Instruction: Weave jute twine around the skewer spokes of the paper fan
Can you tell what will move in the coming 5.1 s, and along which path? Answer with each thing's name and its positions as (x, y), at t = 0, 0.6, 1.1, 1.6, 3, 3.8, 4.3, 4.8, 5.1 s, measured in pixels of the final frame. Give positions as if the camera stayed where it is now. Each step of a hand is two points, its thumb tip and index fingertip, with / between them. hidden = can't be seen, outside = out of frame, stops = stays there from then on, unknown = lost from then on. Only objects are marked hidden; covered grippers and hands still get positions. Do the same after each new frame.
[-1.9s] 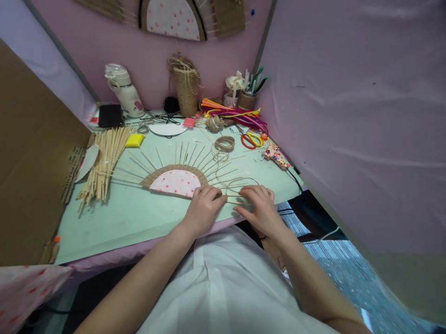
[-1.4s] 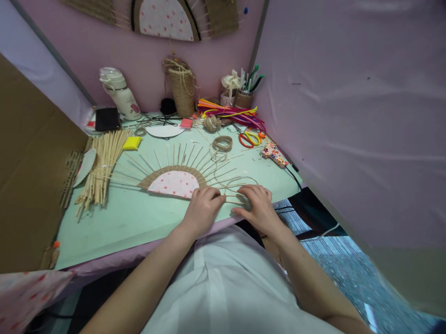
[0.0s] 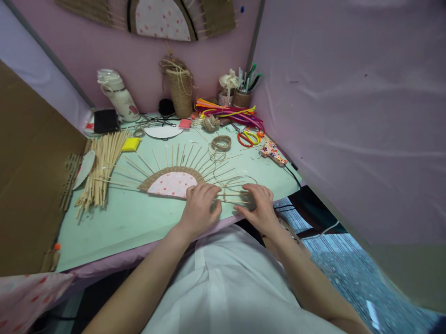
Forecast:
polka-dot paper fan with skewer spokes: (173, 178) (173, 178) (167, 175) (156, 162) (115, 107) (117, 106) (122, 110) stops
loose strand of jute twine: (233, 182) (235, 183) (234, 182) (233, 168) (161, 118) (170, 118) (173, 120) stops
left hand: (218, 200)/(222, 192) (209, 197)/(217, 191) (208, 193)/(215, 190) (200, 167)/(208, 163) (116, 53)/outside (123, 57)/outside (123, 52)/outside (129, 48)/outside unknown
right hand: (237, 205)/(241, 188) (250, 186)/(251, 175) (248, 183)/(250, 181) (252, 167)/(250, 167) outside/(128, 12) outside/(129, 11) stops

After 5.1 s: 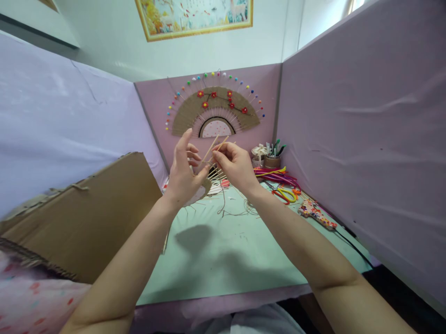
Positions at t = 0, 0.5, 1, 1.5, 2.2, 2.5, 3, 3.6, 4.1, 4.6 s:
polka-dot paper fan with skewer spokes: (201, 187) (204, 188) (205, 189) (206, 190) (210, 188) (207, 186) (212, 220) (213, 230) (215, 226) (213, 225)
loose strand of jute twine: (224, 193) (224, 193) (225, 195) (225, 195) (227, 196) (228, 197) (253, 219) (263, 242) (263, 251) (271, 250)
left hand: (214, 167)/(193, 132) (214, 165)/(195, 135) (215, 165)/(194, 134) (214, 166)/(198, 137) (215, 169)/(202, 141) (222, 186)/(201, 156) (221, 222)/(234, 220) (248, 253)/(253, 250) (245, 255)/(254, 252) (239, 253)/(249, 251)
right hand: (213, 151)/(213, 155) (214, 152)/(215, 156) (215, 153)/(215, 156) (217, 153)/(216, 156) (219, 156)/(218, 158) (222, 158)/(222, 160) (266, 220)/(263, 218) (271, 250)/(270, 238) (267, 248)/(267, 249) (285, 240)/(282, 239)

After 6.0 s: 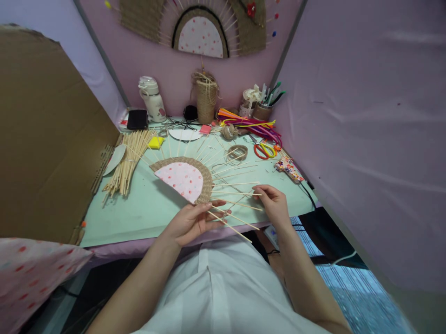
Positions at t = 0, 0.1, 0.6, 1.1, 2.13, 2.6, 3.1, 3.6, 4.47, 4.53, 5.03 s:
polka-dot paper fan with skewer spokes: (185, 174) (185, 174) (186, 175) (189, 179) (188, 178) (188, 160) (209, 97) (191, 102) (188, 109) stops
floral hot glue gun: (289, 168) (289, 168) (289, 168) (289, 166) (317, 173) (317, 178) (322, 108) (262, 16) (245, 31) (245, 31) (246, 28)
loose strand of jute twine: (240, 199) (241, 198) (241, 187) (205, 156) stops
left hand: (213, 204)/(224, 203) (213, 204)/(224, 203) (212, 198)/(220, 197) (212, 204)/(217, 203) (210, 205)/(225, 197) (218, 176)/(230, 170) (214, 54)/(222, 46) (189, 46)/(199, 42) (186, 52)/(197, 44) stops
right hand: (255, 188)/(252, 189) (255, 189)/(253, 190) (251, 178)/(245, 179) (288, 170)/(290, 165) (309, 177)/(308, 180) (302, 183)/(298, 185) (287, 123)/(277, 128) (229, 40)/(238, 85) (222, 51)/(217, 80) (222, 52)/(217, 80) (221, 52)/(219, 84)

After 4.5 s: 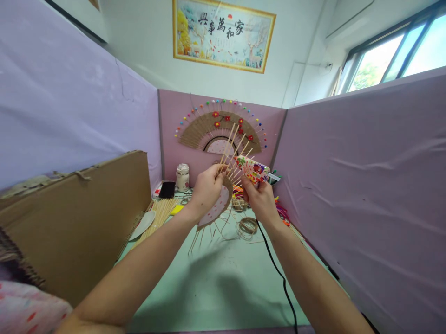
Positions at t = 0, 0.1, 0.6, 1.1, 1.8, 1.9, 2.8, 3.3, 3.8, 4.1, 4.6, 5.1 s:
polka-dot paper fan with skewer spokes: (220, 198) (220, 198) (221, 197) (221, 198) (224, 198) (226, 199) (225, 203) (223, 206) (223, 206) (224, 207) (226, 205) (222, 222)
floral hot glue gun: (254, 172) (254, 172) (254, 172) (277, 179) (290, 253) (288, 249) (298, 258) stops
loose strand of jute twine: (223, 232) (223, 232) (223, 232) (223, 232) (223, 232) (223, 232) (259, 188) (269, 173) (268, 181) (270, 186) (255, 197) (274, 241)
left hand: (224, 172)/(229, 168) (224, 172)/(229, 168) (225, 172)/(230, 169) (225, 172)/(229, 168) (228, 175)/(231, 170) (230, 176)/(233, 171) (230, 188)/(234, 185) (228, 194)/(233, 190) (229, 194)/(234, 190) (229, 195)/(234, 190) (231, 193)/(235, 189) (241, 238)/(256, 227)
right hand: (242, 175)/(239, 184) (242, 176)/(239, 184) (242, 176)/(240, 187) (263, 182)/(261, 189) (290, 254)/(295, 245) (283, 241)/(288, 229) (271, 190)/(271, 192) (281, 167)/(281, 167) (279, 177)/(280, 176) (282, 182)/(281, 183) (265, 200)/(264, 202) (275, 214)/(273, 216)

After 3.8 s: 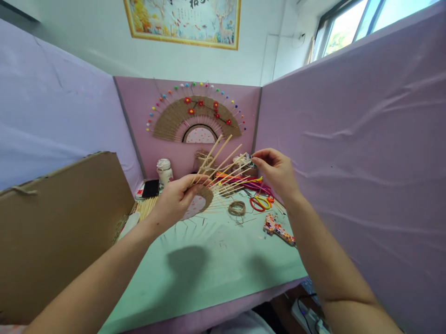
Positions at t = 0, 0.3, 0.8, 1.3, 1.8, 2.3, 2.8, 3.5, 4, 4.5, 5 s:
polka-dot paper fan with skewer spokes: (198, 198) (200, 198) (201, 196) (200, 213) (203, 238) (204, 247) stops
loose strand of jute twine: (242, 164) (244, 169) (234, 182) (256, 219) (254, 246) (254, 259) (256, 259) (259, 257) (257, 257) stops
left hand: (202, 184)/(209, 179) (202, 185)/(209, 179) (204, 183)/(209, 178) (220, 224)/(234, 211) (228, 272)/(242, 261) (230, 288)/(241, 279) (233, 291)/(245, 282) (231, 293)/(242, 279) (232, 297)/(241, 287) (233, 297)/(237, 295) (234, 300)/(238, 298)
right hand: (252, 159)/(253, 158) (255, 163)/(254, 164) (242, 183)/(242, 186) (254, 195)/(253, 197) (263, 235)/(263, 236) (263, 241)/(262, 243) (263, 241)/(263, 243) (270, 247)/(267, 248) (271, 252)/(269, 250) (255, 298)/(256, 301) (255, 295)/(256, 300)

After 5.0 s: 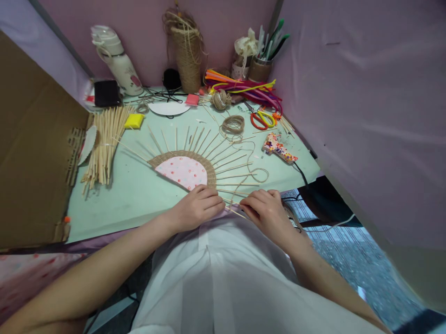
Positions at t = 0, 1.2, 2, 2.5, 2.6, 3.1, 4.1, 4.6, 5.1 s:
floral hot glue gun: (279, 148) (279, 148) (279, 148) (279, 148) (279, 148) (278, 148) (275, 172) (258, 176) (255, 176)
loose strand of jute twine: (248, 177) (246, 171) (241, 182) (238, 182) (239, 182) (242, 165) stops
left hand: (220, 209)/(224, 207) (221, 209)/(222, 208) (229, 215)/(235, 201) (231, 213)/(236, 196) (231, 213)/(236, 196) (227, 209)/(231, 193) stops
right hand: (241, 205)/(241, 207) (234, 199)/(231, 201) (249, 183)/(243, 181) (244, 179)/(239, 181) (245, 177)/(240, 178) (290, 155)/(289, 150) (275, 183)/(284, 190) (256, 185)/(268, 192) (252, 186)/(265, 193)

